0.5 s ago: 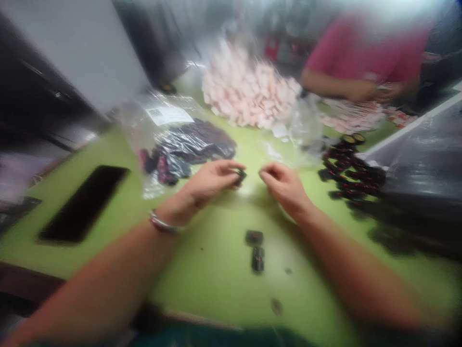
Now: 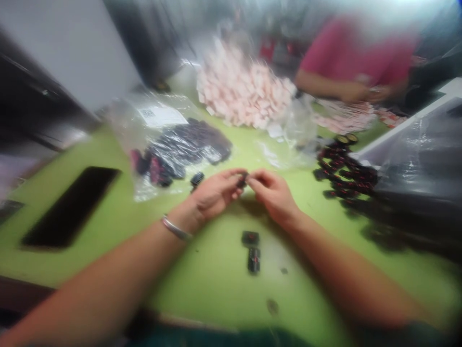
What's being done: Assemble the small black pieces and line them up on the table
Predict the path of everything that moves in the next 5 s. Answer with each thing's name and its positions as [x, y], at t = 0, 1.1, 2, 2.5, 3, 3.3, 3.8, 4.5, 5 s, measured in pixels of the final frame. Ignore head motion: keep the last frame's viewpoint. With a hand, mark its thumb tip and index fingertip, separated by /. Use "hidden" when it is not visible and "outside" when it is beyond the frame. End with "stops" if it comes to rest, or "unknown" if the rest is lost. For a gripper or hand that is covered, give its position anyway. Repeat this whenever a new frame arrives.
small black plastic piece: [243, 180] [234, 166] [240, 178] [245, 182] stops
left hand: [243, 179]/[246, 173] [237, 165]/[236, 157] [242, 176]/[243, 168] [249, 182]/[250, 174] stops
right hand: [248, 179]/[248, 183] [256, 166]/[256, 169] [255, 177]/[253, 181] [248, 175]/[247, 181] [252, 174]/[250, 180] [251, 177]/[250, 181] [248, 179]/[253, 173] [249, 181]/[253, 186] [247, 181]/[252, 186]

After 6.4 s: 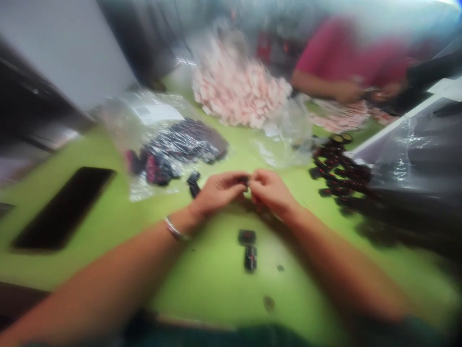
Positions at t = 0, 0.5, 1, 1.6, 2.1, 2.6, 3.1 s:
small black plastic piece: [246, 180] [244, 180] [246, 180] [245, 179] [246, 181] [249, 199] [245, 236]
left hand: [247, 188]/[249, 177] [247, 184]/[248, 173] [247, 188]/[250, 175] [248, 186]/[249, 175] [249, 188]/[249, 176] [232, 181]/[218, 180] [219, 188]/[214, 187]
right hand: [249, 187]/[254, 188] [244, 181]/[251, 186] [248, 185]/[254, 187] [248, 186]/[253, 189] [248, 185]/[252, 187] [244, 195]/[252, 201] [274, 171]/[273, 176]

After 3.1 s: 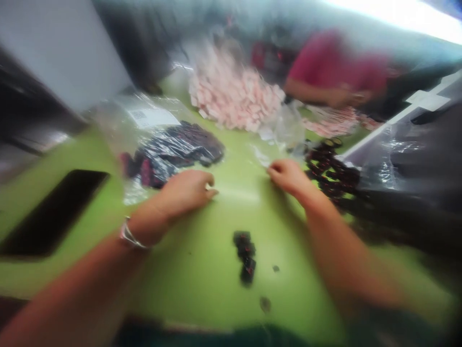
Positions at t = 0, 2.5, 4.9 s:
clear plastic bag: [285, 130] [310, 112] [278, 156]
left hand: [216, 191]/[211, 190] [275, 122]/[278, 116] [226, 161]/[228, 153]
right hand: [270, 173]/[269, 179] [311, 171]/[305, 158] [299, 208]/[303, 192]

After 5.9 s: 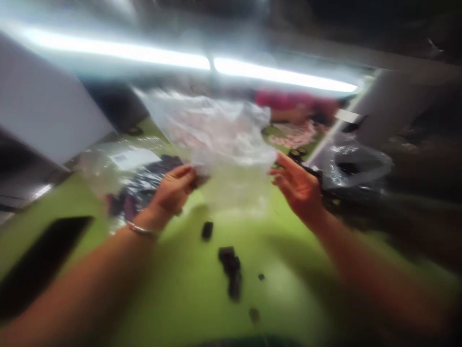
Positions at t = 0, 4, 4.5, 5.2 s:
small black plastic piece: [207, 230] [207, 230] [209, 229] [228, 252]
small black plastic piece: hidden [176, 206] [176, 206] [190, 206]
left hand: [199, 171]/[201, 167] [115, 248]/[125, 237] [203, 237]/[209, 209] [207, 213]/[211, 206]
right hand: [278, 180]/[277, 157] [267, 217]/[267, 215] [269, 204]/[266, 201] [250, 194]/[244, 194]

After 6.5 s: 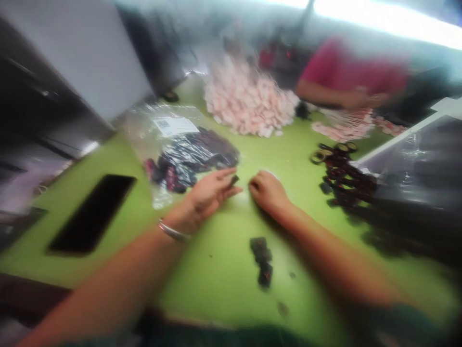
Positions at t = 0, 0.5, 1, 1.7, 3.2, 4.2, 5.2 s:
small black plastic piece: [234, 179] [230, 174] [240, 185] [242, 188] [239, 183] [243, 182] [247, 186]
left hand: [236, 179]/[237, 171] [231, 173]/[231, 174] [244, 185]/[244, 182] [247, 186]/[243, 184] [243, 181]/[243, 177] [246, 186]/[244, 177] [251, 189]/[248, 183]

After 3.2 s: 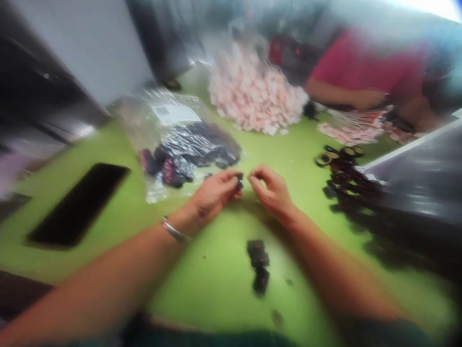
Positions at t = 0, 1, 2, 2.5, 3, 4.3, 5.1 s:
small black plastic piece: [239, 182] [244, 181] [248, 186] [246, 184] [248, 184] [249, 202] [251, 249]
small black plastic piece: [209, 176] [209, 176] [209, 176] [209, 176] [209, 176] [209, 176] [232, 177]
left hand: [243, 180]/[244, 175] [247, 185]/[245, 176] [251, 189]/[248, 182] [248, 185]/[244, 178] [250, 185]/[245, 179] [262, 211]/[255, 203] [240, 178]/[240, 175]
right hand: [252, 177]/[251, 182] [245, 183]/[250, 187] [251, 191]/[256, 192] [247, 186]/[254, 189] [249, 185]/[254, 189] [253, 200]/[264, 208] [265, 184]/[261, 187]

